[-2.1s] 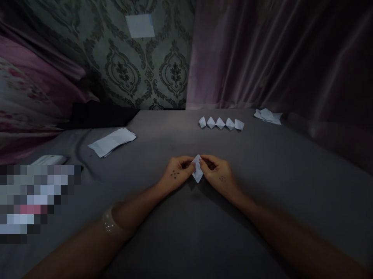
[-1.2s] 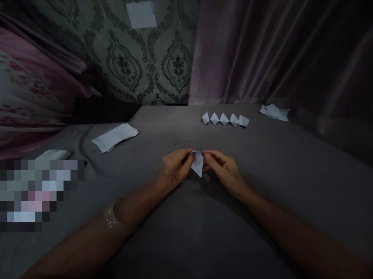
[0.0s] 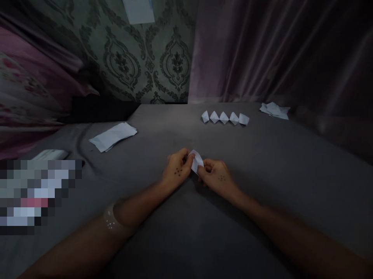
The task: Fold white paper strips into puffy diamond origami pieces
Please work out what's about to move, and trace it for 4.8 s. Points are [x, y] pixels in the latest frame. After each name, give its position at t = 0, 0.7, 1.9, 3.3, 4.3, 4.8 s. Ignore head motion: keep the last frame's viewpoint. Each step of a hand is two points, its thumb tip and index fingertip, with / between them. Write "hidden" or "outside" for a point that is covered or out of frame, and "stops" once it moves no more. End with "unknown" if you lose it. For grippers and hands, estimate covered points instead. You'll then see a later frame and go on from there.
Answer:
white diamond origami piece: [196, 162] [197, 164] [195, 163] [199, 123] [196, 114] [195, 116]
left hand: [194, 155]/[193, 162] [195, 162]/[197, 158] [192, 166]/[194, 164] [179, 141]/[180, 148] [181, 144]/[182, 151] [181, 144]/[182, 151]
right hand: [198, 168]/[197, 172] [199, 166]/[199, 172] [198, 185]/[192, 176] [201, 131]/[198, 133] [198, 119]/[196, 118] [181, 179]/[182, 171]

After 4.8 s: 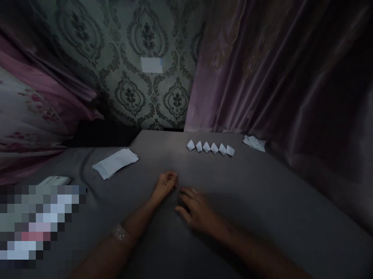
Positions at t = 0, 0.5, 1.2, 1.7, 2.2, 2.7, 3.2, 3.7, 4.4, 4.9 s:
white paper sheet: hidden hidden hidden hidden hidden [181, 180] [186, 197] [190, 192] [192, 190] [188, 191]
left hand: [178, 174]/[178, 180] [145, 171]/[142, 175] [115, 171]/[113, 163] [126, 168]/[120, 158] unknown
right hand: [177, 208]/[178, 200] [180, 210]/[177, 199] [179, 208]/[177, 198] [179, 207]/[176, 197] [179, 207]/[176, 197] [202, 181]/[190, 188] [195, 191]/[195, 184] unknown

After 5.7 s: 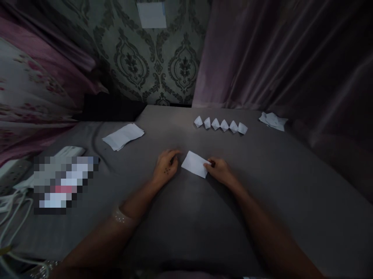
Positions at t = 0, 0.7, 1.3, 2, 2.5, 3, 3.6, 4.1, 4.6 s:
left hand: [175, 158]/[182, 153] [186, 168]/[197, 163] [188, 172]/[195, 167] [190, 159]/[188, 164] [190, 159]/[186, 164] [188, 159]/[186, 164] [189, 159]/[187, 159] [186, 172]/[193, 169] [183, 173]/[188, 170]
right hand: [205, 164]/[207, 166] [200, 165]/[202, 170] [201, 175]/[195, 167] [202, 160]/[204, 167] [201, 160]/[205, 166] [201, 160]/[205, 166] [201, 160]/[206, 164] [197, 172]/[192, 166] [194, 173]/[195, 164]

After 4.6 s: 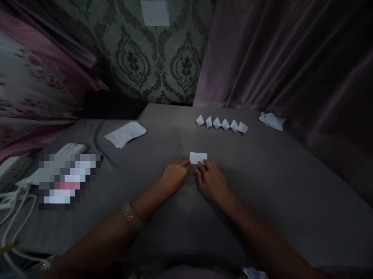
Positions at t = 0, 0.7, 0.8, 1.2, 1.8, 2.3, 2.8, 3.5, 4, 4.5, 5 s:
white paper sheet: [198, 158] [198, 157] [198, 158] [200, 154] [193, 155] stops
left hand: [187, 170]/[191, 167] [192, 159]/[189, 156] [192, 160]/[189, 156] [193, 161]/[194, 161] [183, 166]/[191, 156] [190, 166]/[192, 167] [187, 161]/[189, 164] stops
right hand: [197, 170]/[198, 162] [203, 163]/[205, 164] [203, 164]/[205, 163] [205, 161]/[205, 151] [201, 165]/[194, 163] [199, 163]/[195, 160] [199, 157]/[197, 160] stops

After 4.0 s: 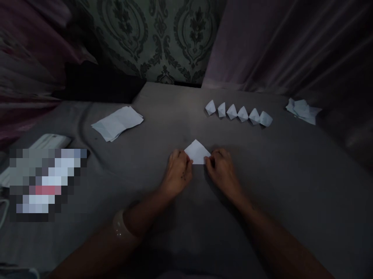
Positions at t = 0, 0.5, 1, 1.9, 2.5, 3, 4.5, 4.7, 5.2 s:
white paper sheet: [196, 153] [197, 153] [197, 153] [198, 153] [201, 153] [197, 157] [201, 162] stops
left hand: [189, 161]/[190, 163] [190, 165]/[191, 163] [191, 162]/[191, 164] [191, 162]/[196, 159] [192, 164]/[200, 160] [187, 156]/[186, 146] [199, 169]/[200, 169] [199, 169]/[199, 169] [194, 165]/[190, 165]
right hand: [207, 157]/[208, 162] [207, 157]/[208, 162] [207, 157]/[208, 162] [207, 156]/[207, 161] [200, 174]/[198, 162] [203, 174]/[199, 165] [217, 182]/[200, 177] [220, 182]/[201, 170] [212, 180]/[198, 175]

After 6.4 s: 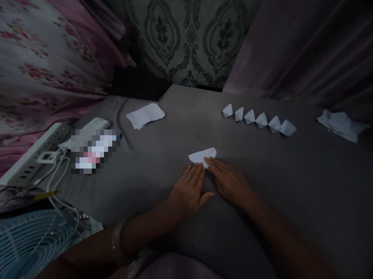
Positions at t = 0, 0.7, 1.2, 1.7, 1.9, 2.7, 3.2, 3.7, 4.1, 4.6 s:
white paper sheet: [203, 157] [203, 157] [205, 157] [207, 155] [208, 155] [208, 155] [206, 154] [207, 155] [208, 155] [213, 151]
left hand: [214, 195]/[206, 171] [191, 157]/[194, 155] [198, 160]/[198, 158] [201, 151]/[202, 152] [202, 153]/[202, 154] [194, 159]/[198, 158] [206, 165]/[204, 158] [200, 150]/[198, 145] [200, 150]/[198, 151] [204, 156]/[208, 145]
right hand: [216, 175]/[203, 163] [217, 174]/[204, 163] [216, 174]/[203, 164] [208, 162]/[205, 164] [209, 157]/[212, 149] [218, 164]/[212, 159] [210, 165]/[209, 154] [217, 155]/[217, 154] [216, 156]/[215, 144] [217, 155]/[216, 157]

